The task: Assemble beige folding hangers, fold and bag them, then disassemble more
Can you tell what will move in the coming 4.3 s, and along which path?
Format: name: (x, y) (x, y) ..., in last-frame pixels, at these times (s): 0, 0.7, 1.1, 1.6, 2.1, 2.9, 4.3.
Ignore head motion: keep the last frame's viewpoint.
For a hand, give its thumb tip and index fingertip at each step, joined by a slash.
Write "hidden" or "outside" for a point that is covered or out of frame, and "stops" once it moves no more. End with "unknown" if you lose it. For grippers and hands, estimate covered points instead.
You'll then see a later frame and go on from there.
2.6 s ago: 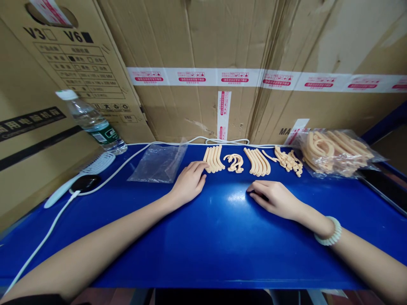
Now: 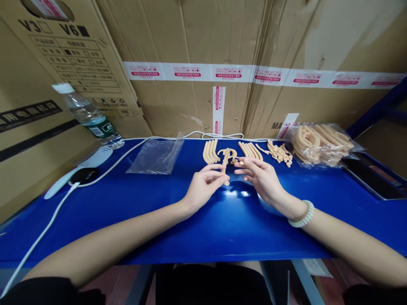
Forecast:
beige curved hanger arm: (225, 165) (209, 170) (209, 180) (210, 180) (209, 178) (211, 171) (209, 169)
left hand: (228, 177)/(228, 179) (229, 179)/(223, 177) (229, 181)/(223, 183) (230, 186)/(225, 184) (231, 186)/(224, 184) (230, 183)/(221, 171) (230, 180)/(218, 168)
right hand: (243, 159)/(239, 159) (236, 172)/(235, 172) (233, 176)/(233, 177) (232, 179)/(234, 180) (231, 180)/(234, 181) (229, 183)/(231, 182) (251, 155)/(248, 154)

